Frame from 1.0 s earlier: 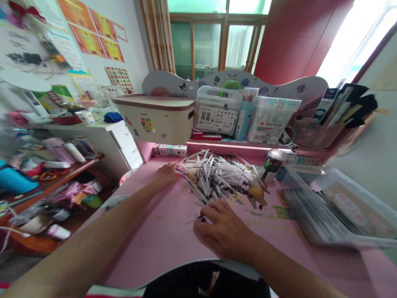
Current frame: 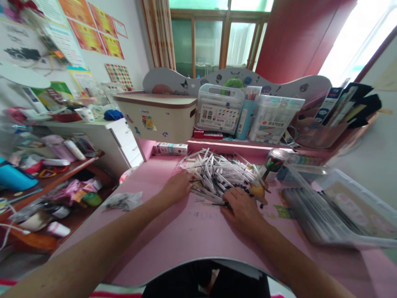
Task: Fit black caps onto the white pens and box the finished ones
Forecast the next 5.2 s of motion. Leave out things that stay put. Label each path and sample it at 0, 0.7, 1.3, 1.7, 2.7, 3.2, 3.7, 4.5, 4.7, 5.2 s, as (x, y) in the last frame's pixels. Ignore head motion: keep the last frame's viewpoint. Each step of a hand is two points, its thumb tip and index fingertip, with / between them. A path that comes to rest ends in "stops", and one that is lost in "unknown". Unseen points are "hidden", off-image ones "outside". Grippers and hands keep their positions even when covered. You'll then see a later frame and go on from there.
white pen: hidden hidden hidden (198, 184) (214, 202) (203, 197) (200, 211) (214, 208) stops
left hand: (190, 183)/(196, 181) (211, 200)/(218, 196) (209, 197)/(212, 203) (203, 189)/(204, 185) (217, 210)/(223, 210) (210, 193)/(211, 193) (211, 198)/(216, 187) (220, 209)/(220, 210) (220, 211)/(222, 214) (219, 215)/(220, 220)
right hand: (225, 205)/(223, 204) (228, 199)/(225, 197) (224, 201)/(223, 207) (234, 194)/(230, 194) (232, 188)/(233, 188) (232, 199)/(230, 202) (228, 200)/(226, 199) (224, 200)/(224, 199) (225, 203)/(223, 203) (227, 198)/(227, 207)

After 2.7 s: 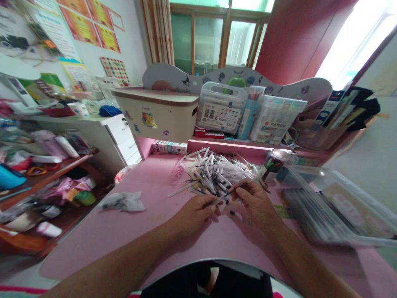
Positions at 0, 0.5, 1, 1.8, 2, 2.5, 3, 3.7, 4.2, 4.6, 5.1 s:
white pen: (216, 203) (205, 198) (202, 212) (216, 209) (217, 209) (218, 211) (218, 211) (217, 210) (217, 211) (216, 210) (194, 197)
left hand: (219, 211)/(225, 210) (212, 194)/(213, 194) (213, 198)/(218, 187) (222, 210)/(222, 210) (223, 212)/(224, 214) (221, 216)/(222, 221) (219, 216)/(221, 222) (217, 213)/(218, 221) (218, 215)/(219, 223) (217, 214)/(219, 220) (204, 182)/(205, 187)
right hand: (235, 188)/(235, 188) (233, 199)/(231, 202) (229, 201)/(227, 199) (226, 201)/(225, 199) (227, 203)/(225, 203) (229, 198)/(229, 207) (229, 205)/(227, 208) (229, 205)/(229, 211) (229, 206)/(228, 209) (227, 205)/(228, 210) (237, 189)/(232, 187)

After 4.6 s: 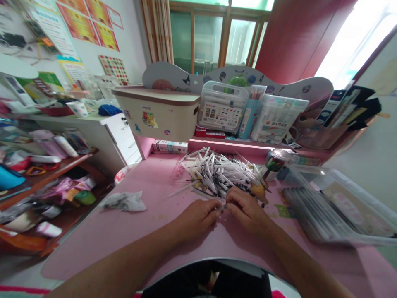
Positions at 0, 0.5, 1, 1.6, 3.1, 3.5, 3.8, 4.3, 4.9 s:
white pen: (218, 209) (196, 197) (191, 200) (188, 194) (217, 201) (218, 201) (208, 190) (205, 188) (210, 189)
left hand: (219, 214)/(220, 220) (205, 182)/(206, 187) (194, 176)/(198, 182) (192, 178)/(196, 179) (217, 204)/(225, 203) (216, 205)/(224, 206) (212, 193)/(215, 197) (198, 178)/(199, 179) (205, 183)/(206, 184)
right hand: (229, 205)/(230, 210) (239, 189)/(234, 187) (238, 198)/(231, 197) (213, 207)/(206, 202) (229, 197)/(225, 196) (228, 197)/(221, 199) (238, 188)/(234, 186) (225, 197)/(229, 196) (228, 192)/(232, 192)

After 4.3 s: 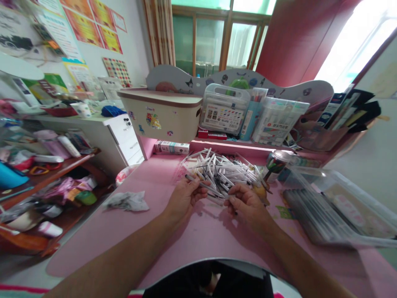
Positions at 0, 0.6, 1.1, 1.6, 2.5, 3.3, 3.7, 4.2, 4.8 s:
white pen: (207, 188) (212, 189) (212, 190) (215, 189) (383, 174) (348, 197) (334, 207) hidden hidden
left hand: (200, 178)/(201, 180) (207, 184)/(208, 184) (210, 187)/(208, 187) (213, 188)/(212, 186) (216, 192)/(214, 193) (218, 197)/(216, 197) (217, 196)/(215, 195) (215, 195)/(214, 195) (202, 182)/(202, 181)
right hand: (227, 198)/(231, 196) (230, 192)/(233, 192) (229, 193)/(233, 194) (234, 192)/(235, 190) outside (359, 201)/(358, 203) (354, 219)/(358, 224) (337, 194)/(353, 203) (222, 203)/(221, 206)

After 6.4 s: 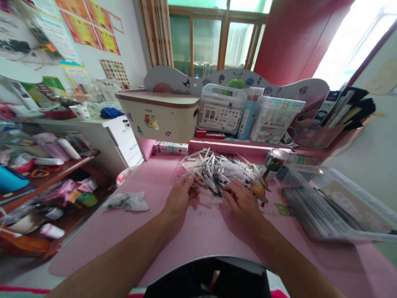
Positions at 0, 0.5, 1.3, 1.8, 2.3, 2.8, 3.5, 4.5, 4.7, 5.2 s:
white pen: (194, 182) (187, 183) (177, 178) (182, 179) (206, 186) (208, 186) stops
thin black pen refill: (211, 190) (205, 193) (203, 185) (207, 185) (220, 190) hidden hidden hidden hidden hidden
left hand: (196, 176)/(198, 183) (190, 176)/(188, 176) (176, 173)/(178, 174) (181, 173)/(184, 175) (201, 181)/(202, 181) (198, 181)/(201, 180) (200, 182)/(202, 180) (201, 183)/(203, 181) stops
right hand: (224, 194)/(221, 197) (218, 199)/(217, 202) (227, 197)/(226, 198) (227, 197)/(226, 198) (231, 190)/(229, 190) (231, 199)/(233, 202) (231, 193)/(232, 189) (224, 190)/(227, 189) (226, 187)/(227, 192) (226, 189)/(226, 194)

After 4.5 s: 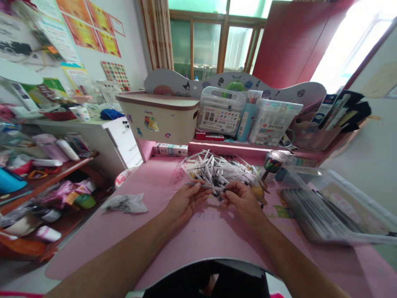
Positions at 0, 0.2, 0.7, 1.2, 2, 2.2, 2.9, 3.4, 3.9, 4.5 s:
white pen: (208, 187) (209, 187) (209, 187) (210, 188) (209, 188) (210, 189) (207, 189) (193, 202) (198, 208) (210, 200)
left hand: (201, 185)/(202, 183) (201, 186)/(203, 183) (202, 186)/(203, 183) (203, 186)/(204, 184) (204, 187)/(204, 184) (205, 187)/(205, 185) (204, 185)/(204, 184) (199, 183)/(203, 188) (208, 190)/(214, 196) (214, 199)/(218, 196)
right hand: (223, 192)/(227, 190) (225, 189)/(226, 194) (225, 191)/(225, 195) (227, 189)/(227, 199) (225, 192)/(226, 195) (227, 189)/(229, 200) (224, 191)/(226, 204) (233, 188)/(229, 188) (225, 190)/(223, 190) (227, 187)/(225, 190)

